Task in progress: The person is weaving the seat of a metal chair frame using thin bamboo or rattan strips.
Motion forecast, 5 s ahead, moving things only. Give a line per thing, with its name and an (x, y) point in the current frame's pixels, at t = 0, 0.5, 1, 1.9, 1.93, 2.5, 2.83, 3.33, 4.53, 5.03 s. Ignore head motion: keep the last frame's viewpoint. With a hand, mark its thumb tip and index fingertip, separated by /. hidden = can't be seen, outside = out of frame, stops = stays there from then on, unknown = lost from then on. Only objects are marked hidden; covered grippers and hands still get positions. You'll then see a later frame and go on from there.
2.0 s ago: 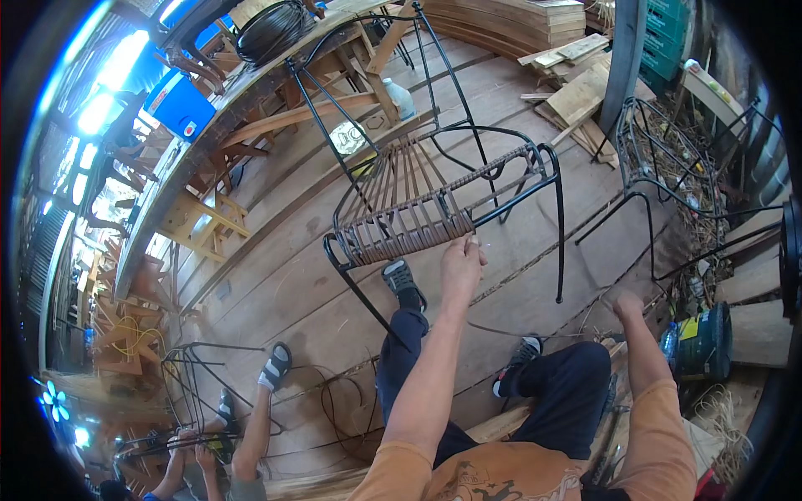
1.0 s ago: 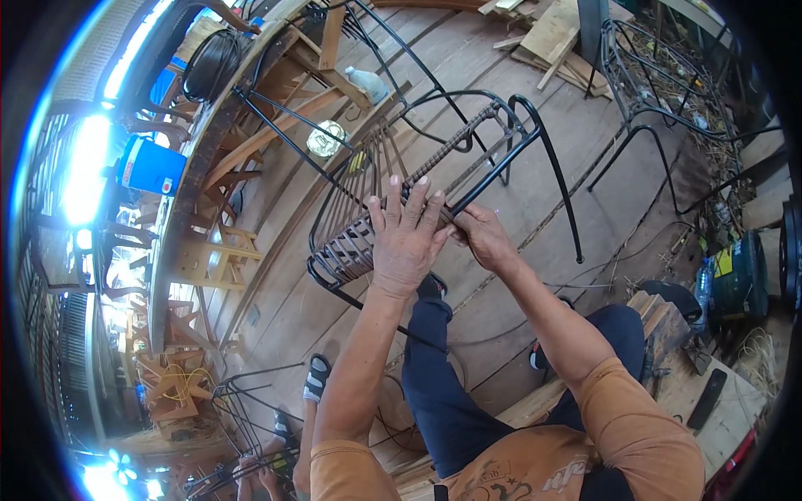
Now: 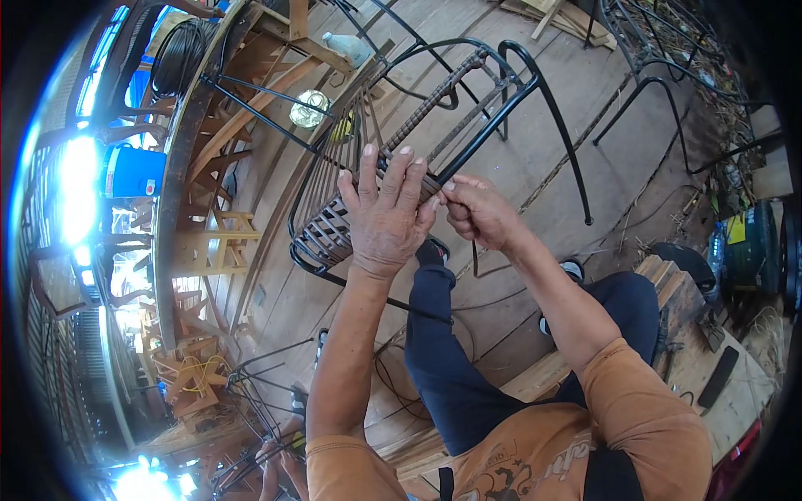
black metal chair frame with partly woven seat: (395, 132) (385, 140) (379, 142) (467, 256) (465, 255) (466, 256) (463, 254) (466, 256) (457, 262) (460, 261)
long brown rattan strip: (461, 210) (467, 215) (463, 229) (542, 352) (541, 351) (545, 356) stops
left hand: (427, 203)/(420, 163) (431, 195)/(393, 145) (442, 197)/(396, 141) (510, 349)/(501, 332) (507, 349)/(497, 332) (518, 336)/(514, 324) (518, 338)/(512, 324) (502, 348)/(496, 335) (474, 332)/(471, 324) (508, 364)/(499, 351)
right hand: (446, 187)/(449, 200) (474, 226)/(467, 241) (466, 245)/(464, 260) (543, 362)/(548, 367) (543, 363)/(548, 368) (545, 373)/(547, 375) (544, 371)/(546, 373) stops

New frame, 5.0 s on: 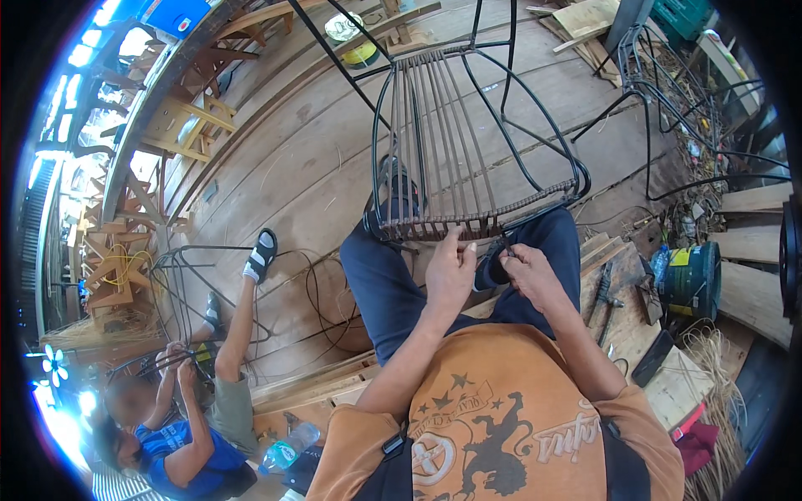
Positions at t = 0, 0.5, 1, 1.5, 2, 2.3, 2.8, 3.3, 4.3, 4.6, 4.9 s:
left hand: (470, 244)/(463, 232) (474, 226)/(463, 235) (493, 211)/(494, 197) (491, 214)/(490, 203) (480, 224)/(475, 198) (480, 222)/(471, 200) (481, 224)/(469, 202) (497, 214)/(476, 196) (490, 191)/(477, 185) (493, 200)/(478, 196) (490, 202)/(475, 198)

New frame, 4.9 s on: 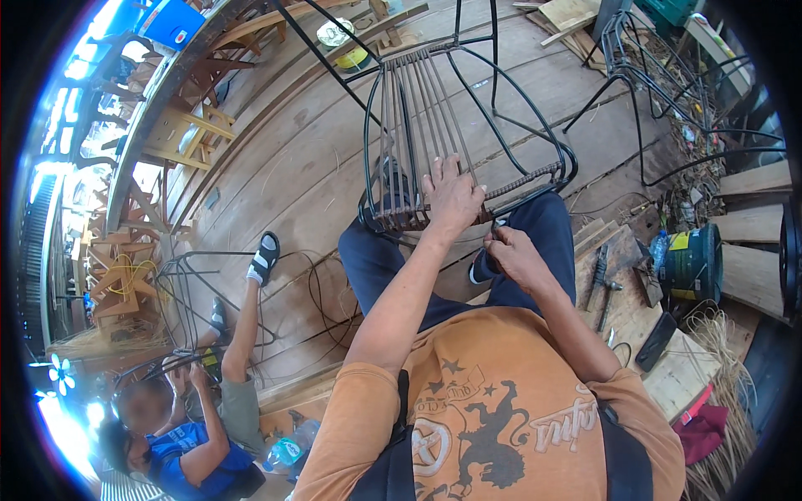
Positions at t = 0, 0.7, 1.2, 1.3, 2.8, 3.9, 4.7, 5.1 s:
long brown rattan strip: (493, 228) (494, 228) (496, 245) (496, 248) (472, 151) (441, 69) (434, 49) (440, 46)
left hand: (482, 190)/(468, 187) (461, 198)/(448, 192) (483, 182)/(490, 170) (486, 179)/(492, 169) (463, 121)/(468, 138) (434, 59)/(442, 65) (441, 53)/(443, 56) (440, 55)/(439, 57)
right hand: (488, 239)/(490, 248) (489, 243)/(491, 250) (499, 266)/(500, 282) (494, 274)/(494, 288) (705, 82)/(697, 73) (423, 53)/(432, 52) (430, 42)/(439, 45) (430, 32)/(435, 35)

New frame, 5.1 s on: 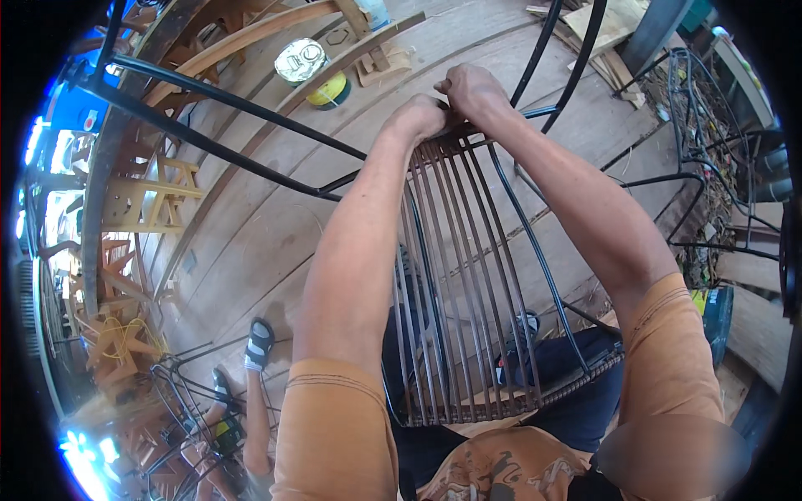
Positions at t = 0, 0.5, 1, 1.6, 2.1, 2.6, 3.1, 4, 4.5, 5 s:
black metal chair frame with partly woven seat: (482, 266) (482, 259) (471, 260) (467, 265) (475, 281) (476, 294) stops
long brown rattan strip: (449, 105) (476, 122) (424, 93) (484, 213) (509, 284) (516, 310) (517, 326) (504, 367) (429, 431) (410, 337)
left hand: (450, 121)/(446, 120) (451, 124)/(447, 143) (451, 124)/(443, 145) (457, 137)/(447, 133) (463, 180)/(448, 168) (510, 325)/(501, 318) (511, 315)/(498, 311) (505, 398)/(511, 393) outside (391, 424)/(367, 412)
right hand: (434, 84)/(441, 86) (486, 167)/(475, 173) (444, 159)/(439, 153) (484, 211)/(475, 221) (504, 276)/(496, 283) (508, 300)/(509, 312) (513, 325)/(506, 327) (518, 319)/(500, 327) (500, 329)/(495, 335) (506, 335)/(500, 340)

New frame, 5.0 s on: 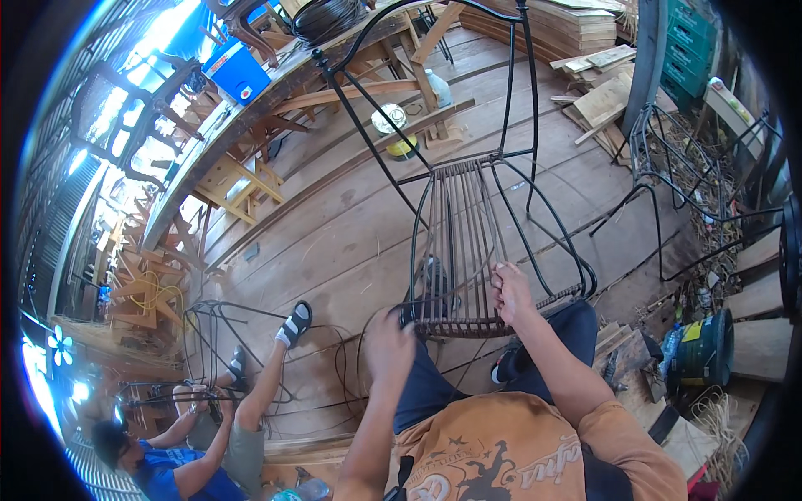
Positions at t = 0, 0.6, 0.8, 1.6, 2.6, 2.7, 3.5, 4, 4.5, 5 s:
black metal chair frame with partly woven seat: (481, 238) (481, 238) (481, 238) (481, 238) (486, 250) (485, 249) (481, 220) (484, 249) (483, 248) (481, 241)
long brown rattan strip: (439, 250) (396, 255) (381, 263) (482, 235) (487, 172) (484, 164) (487, 231) (453, 243) (449, 242) (460, 219)
left hand: (408, 331)/(394, 317) (277, 387)/(277, 386) (264, 414)/(264, 414) (482, 241)/(482, 251) (478, 173)/(482, 172) (478, 172)/(483, 170) (492, 187)/(495, 176) (466, 175)/(472, 191) (462, 180)/(467, 194) (473, 168)/(477, 185)
right hand: (498, 264)/(493, 268) (496, 271)/(493, 274) (497, 272)/(493, 275) (498, 247)/(490, 260) (488, 161)/(481, 158) (487, 157)/(479, 156) (485, 173)/(478, 180) (490, 184)/(495, 187) (486, 182)/(484, 189) (484, 173)/(486, 179)

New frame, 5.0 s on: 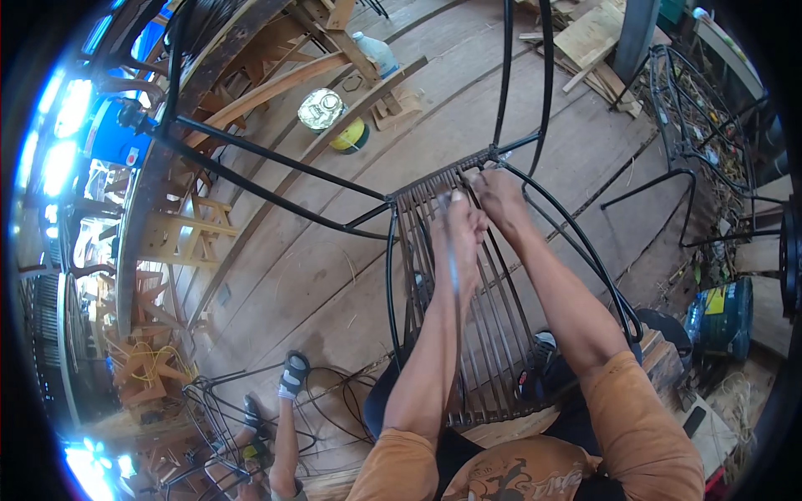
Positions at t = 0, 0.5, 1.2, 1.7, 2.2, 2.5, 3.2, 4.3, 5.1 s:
long brown rattan strip: (454, 269) (466, 234) (544, 206) (518, 237) (522, 242) (541, 224) (476, 230) (445, 214) (520, 252)
left hand: (461, 194)/(472, 222) (455, 190)/(434, 165) (465, 179)/(443, 181) (469, 180)/(444, 169) (468, 179)/(457, 167) (468, 180)/(451, 170) (463, 179)/(450, 183) (468, 171)/(463, 163) (457, 181)/(458, 170)
right hand: (475, 180)/(478, 186) (461, 158)/(462, 158) (497, 173)/(497, 173) (483, 167)/(486, 164) (486, 182)/(484, 167) (506, 174)/(508, 164) (468, 196)/(460, 194) (473, 198)/(470, 217) (578, 336)/(591, 338)

